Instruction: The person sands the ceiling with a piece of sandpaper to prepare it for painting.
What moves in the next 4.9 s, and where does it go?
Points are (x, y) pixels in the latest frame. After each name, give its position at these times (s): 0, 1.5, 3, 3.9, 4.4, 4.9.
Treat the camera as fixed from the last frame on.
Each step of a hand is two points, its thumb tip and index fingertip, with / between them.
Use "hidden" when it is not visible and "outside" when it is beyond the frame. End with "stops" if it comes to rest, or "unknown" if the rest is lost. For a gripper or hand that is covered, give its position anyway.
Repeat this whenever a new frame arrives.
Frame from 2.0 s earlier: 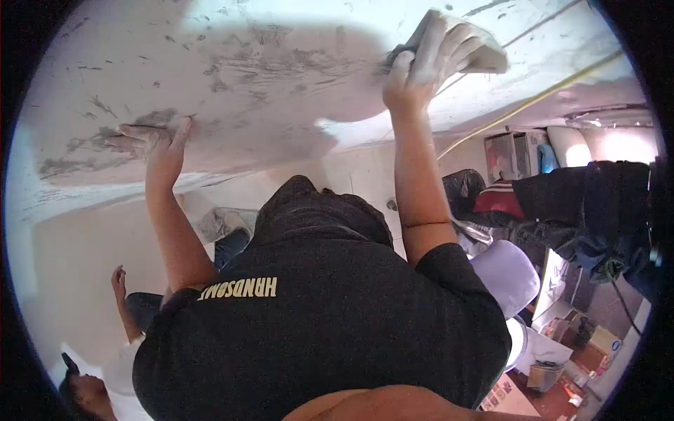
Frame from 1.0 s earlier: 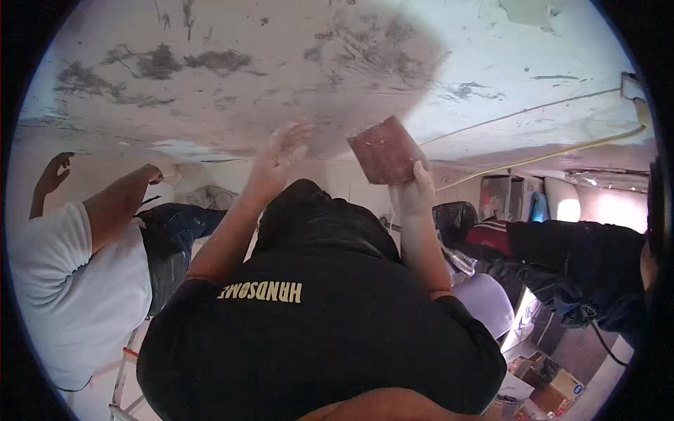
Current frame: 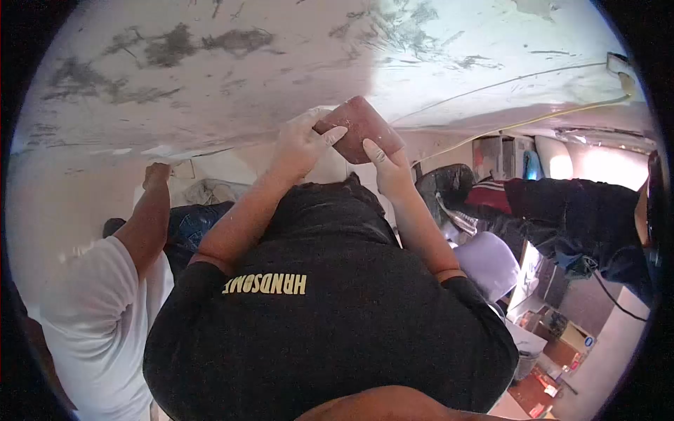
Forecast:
reddish-brown sandpaper sheet: (359, 129) (401, 127) (381, 125) (528, 80) (452, 94) (334, 124)
left hand: (341, 130)/(338, 118) (372, 145)/(361, 119) (355, 143)/(353, 142) (302, 127)/(303, 129) (309, 136)/(313, 128) (359, 146)/(352, 102)
right hand: (366, 142)/(362, 116) (415, 142)/(406, 111) (385, 132)/(386, 96) (515, 72)/(531, 54) (461, 103)/(463, 84) (337, 146)/(337, 115)

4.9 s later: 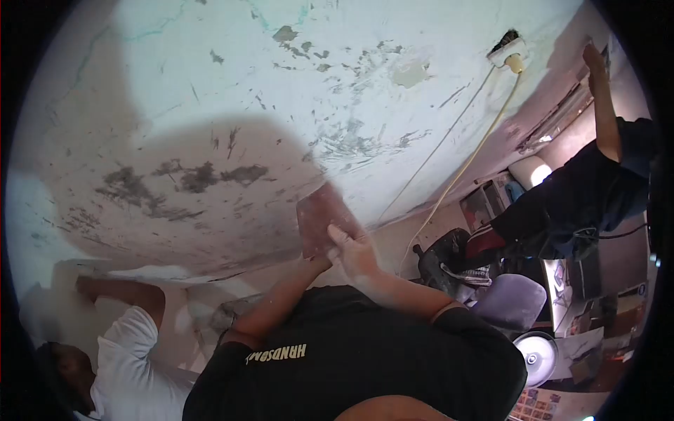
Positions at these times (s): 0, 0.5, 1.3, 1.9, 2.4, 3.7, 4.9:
reddish-brown sandpaper sheet: (325, 219) (270, 231) (240, 96) (294, 123) (282, 130) (276, 137) (259, 19)
left hand: (348, 232)/(335, 201) (289, 234)/(265, 210) (298, 85)/(270, 54) (308, 104)/(281, 74) (299, 116)/(271, 90) (303, 118)/(263, 100) (298, 16)/outside
right hand: (329, 231)/(325, 211) (306, 242)/(294, 229) (386, 211)/(379, 202) (400, 201)/(393, 196) (394, 199)/(388, 194) (387, 262)/(387, 258) (399, 283)/(397, 282)

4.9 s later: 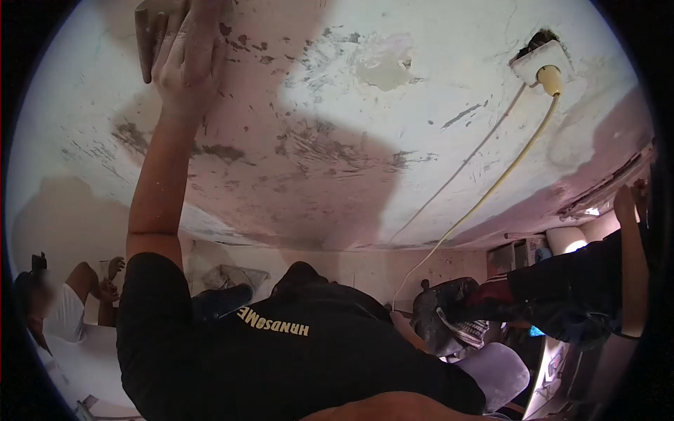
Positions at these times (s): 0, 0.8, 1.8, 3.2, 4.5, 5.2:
reddish-brown sandpaper sheet: (158, 34) (157, 38) (211, 160) (209, 139) (162, 103) (81, 85)
left hand: (213, 16)/outside (208, 25)/outside (223, 165)/(205, 137) (233, 130)/(201, 115) (175, 101)/(161, 77) (97, 58)/(81, 52)
right hand: (384, 311)/(383, 309) (380, 299)/(380, 297) (377, 314)/(377, 310) (378, 302)/(379, 300) (374, 292)/(374, 289) (371, 287)/(371, 284)

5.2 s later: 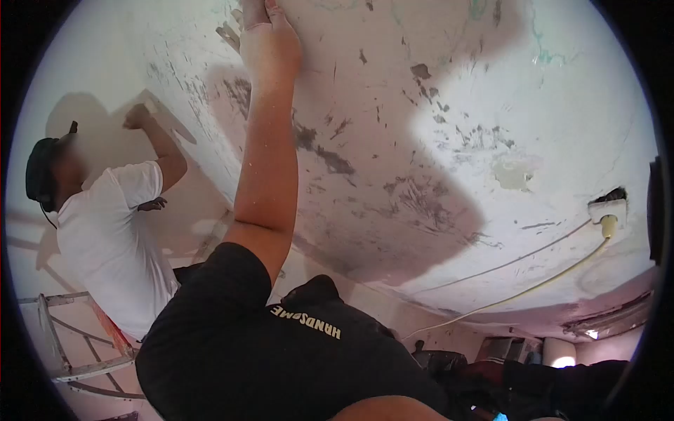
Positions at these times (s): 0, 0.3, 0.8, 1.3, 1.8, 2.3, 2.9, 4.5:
reddish-brown sandpaper sheet: (249, 16) (313, 63) (273, 33) (246, 28) (231, 35) (245, 35) (203, 24) (300, 289)
left hand: (286, 3)/outside (328, 57)/(299, 28) (290, 22)/(258, 8) (268, 25)/(245, 12) (242, 25)/(220, 17) (266, 30)/(245, 19) (221, 15)/(206, 21) (303, 297)/(311, 284)
right hand: (381, 329)/(381, 326) (382, 330)/(381, 326) (382, 330)/(381, 327) (382, 326)/(382, 322) (375, 317)/(376, 313) (379, 326)/(380, 324) (381, 328)/(383, 324) (346, 307)/(345, 302)

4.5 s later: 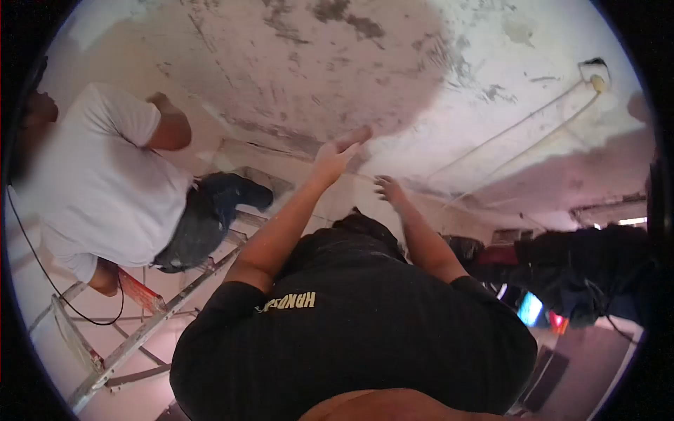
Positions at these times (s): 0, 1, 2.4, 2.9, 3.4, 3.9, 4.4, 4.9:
reddish-brown sandpaper sheet: (353, 139) (328, 197) (328, 204) (318, 208) (313, 210) (319, 204) (332, 203) (333, 213)
left hand: (360, 143)/(362, 134) (336, 206)/(326, 201) (324, 213)/(315, 209) (315, 219)/(306, 214) (308, 219)/(297, 219) (314, 206)/(316, 201) (324, 204)/(329, 199) (325, 210)/(331, 199)
right hand: (379, 181)/(376, 178) (394, 283)/(393, 279) (374, 236)/(373, 232) (376, 243)/(375, 237) (373, 242)/(376, 240) (382, 234)/(379, 231) (372, 225)/(374, 231) (342, 210)/(338, 199)

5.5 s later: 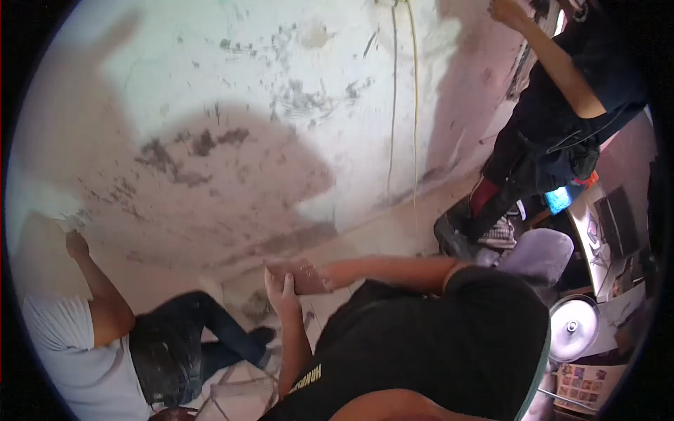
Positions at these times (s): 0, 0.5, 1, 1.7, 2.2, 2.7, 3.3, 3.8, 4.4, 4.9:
reddish-brown sandpaper sheet: (299, 277) (327, 241) (320, 192) (350, 155) (373, 117) (392, 87) (382, 93) (379, 103) (348, 108) (336, 129)
left hand: (288, 276)/(271, 262) (311, 234)/(299, 217) (311, 194)/(300, 186) (336, 185)/(333, 176) (333, 167)/(332, 168) (244, 179)/(238, 175) (268, 181)/(266, 175) (286, 175)/(284, 168) (335, 119)/(324, 111) (318, 137)/(313, 133)
right hand: (322, 290)/(316, 284) (338, 246)/(327, 246) (340, 194)/(314, 189) (361, 147)/(342, 133) (361, 131)/(360, 108) (377, 93)/(387, 75) (413, 91)/(389, 68) (406, 96)/(383, 75) (361, 105)/(337, 98) (342, 127)/(328, 121)

